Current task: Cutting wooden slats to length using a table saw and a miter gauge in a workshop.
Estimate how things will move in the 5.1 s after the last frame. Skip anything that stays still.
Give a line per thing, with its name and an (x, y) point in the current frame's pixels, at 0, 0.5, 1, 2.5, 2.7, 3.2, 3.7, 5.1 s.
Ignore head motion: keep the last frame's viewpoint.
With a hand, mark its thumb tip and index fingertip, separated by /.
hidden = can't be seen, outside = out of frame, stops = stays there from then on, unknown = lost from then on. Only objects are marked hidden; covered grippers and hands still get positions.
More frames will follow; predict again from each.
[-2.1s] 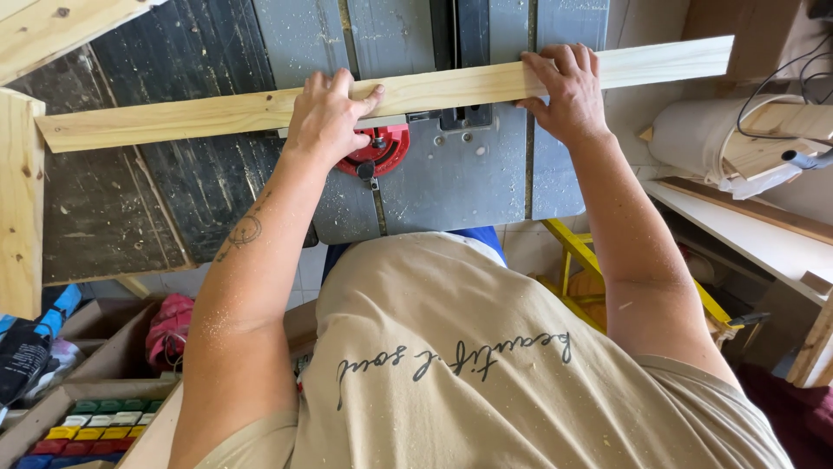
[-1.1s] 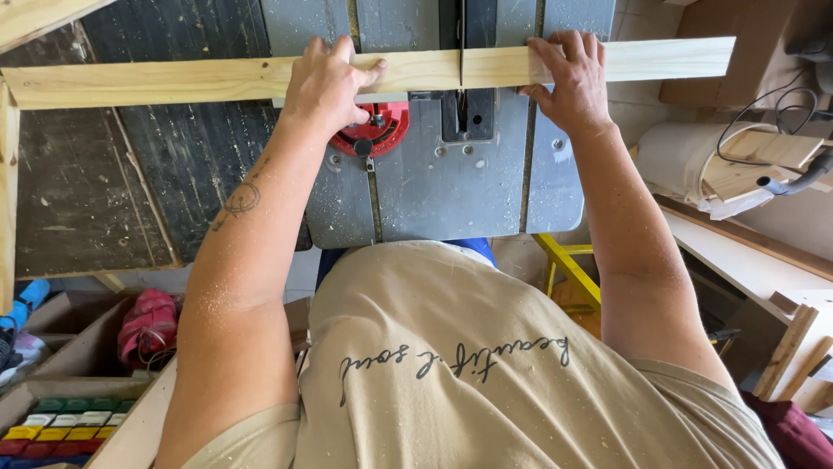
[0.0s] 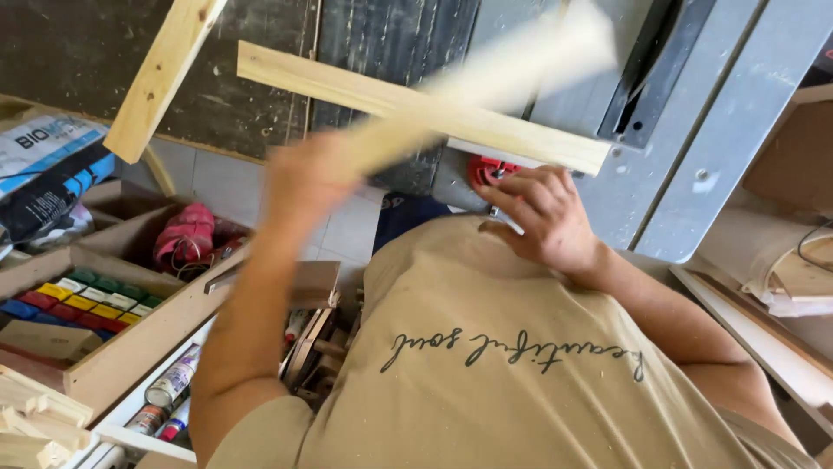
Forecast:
pale wooden slat: (423, 109) (423, 109) (433, 115) (661, 175) (672, 153) (679, 136) (679, 127) (696, 227)
red miter gauge: (496, 176) (488, 181) (497, 185) (539, 182) (547, 160) (551, 141) (550, 133) (539, 202)
short pale wooden slat: (462, 98) (144, 64) (148, 56) stops
left hand: (365, 180)/(339, 147) (155, 125)/(90, 88) (315, 99)/(324, 59) (534, 176)/(559, 128) (541, 157)/(568, 112) (547, 139)/(573, 93) (553, 130)/(574, 85) (541, 212)/(570, 144)
right hand: (481, 216)/(483, 189) (492, 214)/(499, 188) (507, 210)/(518, 200) (646, 189)/(671, 153) (651, 170)/(682, 131) (659, 148)/(688, 109) (661, 141)/(691, 100) (628, 212)/(647, 177)

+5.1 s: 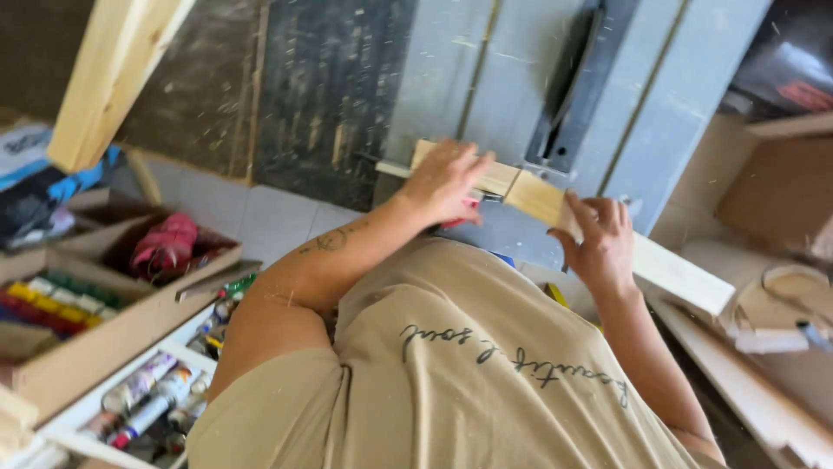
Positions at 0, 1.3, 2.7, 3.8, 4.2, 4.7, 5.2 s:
pale wooden slat: (622, 245) (203, 99) stops
red miter gauge: (459, 212) (433, 201) stops
short pale wooden slat: (98, 78) (88, 60) (101, 276) outside outside outside outside
short knotty wooden slat: (141, 65) (141, 65) (160, 238) (11, 283) outside outside hidden
left hand: (476, 225)/(499, 160) (140, 106)/(81, 74) (162, 312)/(128, 299) (47, 349)/(17, 347) outside outside outside
right hand: (556, 228)/(570, 194) (226, 206)/(219, 186) (116, 247)/(131, 263) outside outside outside outside

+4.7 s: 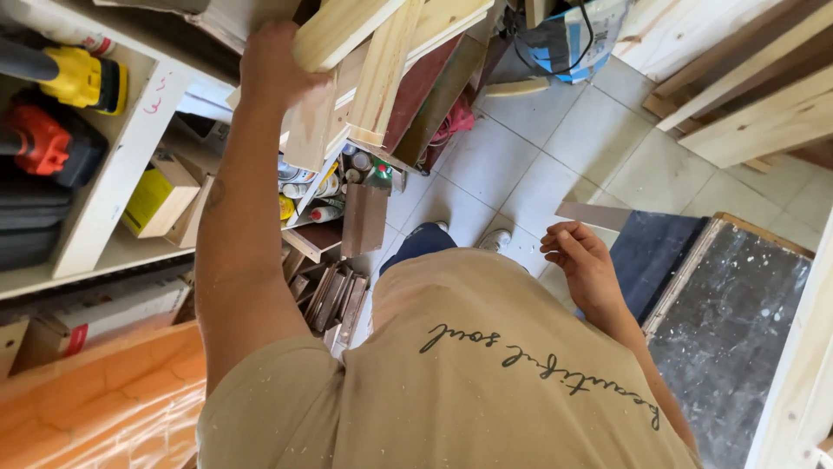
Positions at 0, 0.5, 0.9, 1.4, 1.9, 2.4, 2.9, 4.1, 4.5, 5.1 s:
pale wooden slat: outside outside outside outside (640, 447) stops
short pale wooden slat: (349, 26) outside hidden hidden hidden hidden hidden hidden hidden hidden
left hand: (334, 81)/(299, 54) (418, 154)/(416, 136) (495, 333)/(509, 326) (569, 436)/(609, 438) (605, 379)/(639, 385) (726, 379)/(801, 386) (737, 377)/(820, 396) (769, 364)/(818, 370) (789, 387)/outside outside
right hand: (561, 231)/(552, 235) (496, 260)/(494, 256) (518, 386)/(516, 379) outside outside outside outside outside outside outside

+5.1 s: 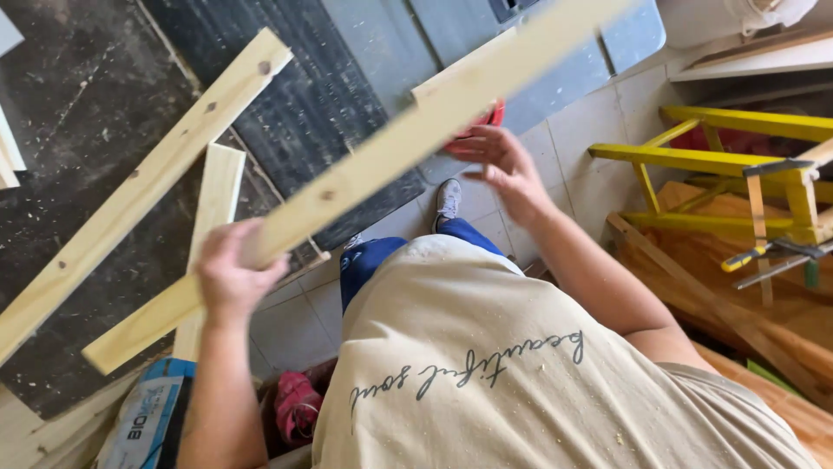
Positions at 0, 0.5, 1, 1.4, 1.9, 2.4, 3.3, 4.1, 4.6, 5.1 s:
red miter gauge: (478, 130) (478, 130) (478, 130) (478, 130) (478, 130) (478, 130) (478, 121) (461, 85) (456, 76) (452, 67)
small wooden block: (458, 68) (475, 63) (343, 75) (92, 169) hidden hidden hidden hidden hidden hidden
long pale wooden slat: (384, 159) (582, 150) (522, 172) (509, 120) (540, 49) (537, 23) (501, 53) (467, 21) (461, 17) (454, 10)
left hand: (283, 253)/(259, 223) (434, 103)/(416, 81) (303, 114)/(288, 103) (86, 169)/(93, 190) (395, 147)/(393, 102) (429, 116)/(406, 91) (468, 120)/(444, 70) (451, 84)/(441, 25) (449, 79)/(441, 24) (443, 69)/(436, 13)
right hand: (489, 167)/(474, 137) (593, 143)/(594, 157) (594, 140)/(596, 149) (599, 99)/(592, 104) (677, 2)/(653, 11) outside (589, 21)/outside outside outside outside

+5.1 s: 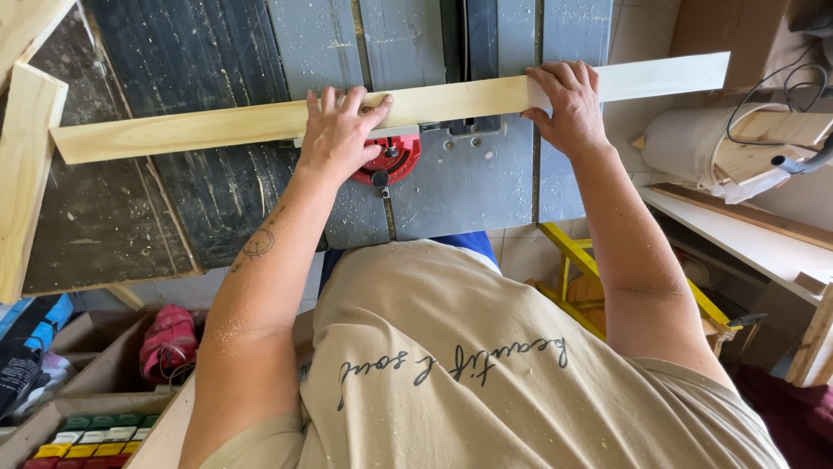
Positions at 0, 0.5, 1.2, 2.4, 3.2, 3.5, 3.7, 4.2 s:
pale wooden slat: (26, 180) (26, 180) (26, 180) (26, 180) (84, 182) (172, 298) (133, 355) outside
red miter gauge: (388, 154) (384, 144) (381, 121) (371, 205) (371, 205) (371, 205) hidden hidden
long pale wooden slat: (406, 106) (400, 93) (247, 83) (254, 165) stops
short whitish wooden slat: hidden hidden (605, 43) (102, 201) (27, 238) (122, 360) (92, 420) outside
left hand: (379, 151)/(389, 98) (378, 139)/(388, 83) (376, 114)/(385, 56) (95, 305)/(43, 302) (93, 300)/(52, 290) (186, 411)/(140, 402) (172, 459)/(132, 459) outside
right hand: (517, 110)/(529, 67) (516, 97)/(531, 54) (524, 70)/(536, 20) (328, 325)/(314, 310) (182, 334)/(165, 317) (126, 363)/(109, 346) (95, 411)/(89, 407) outside/(113, 464)

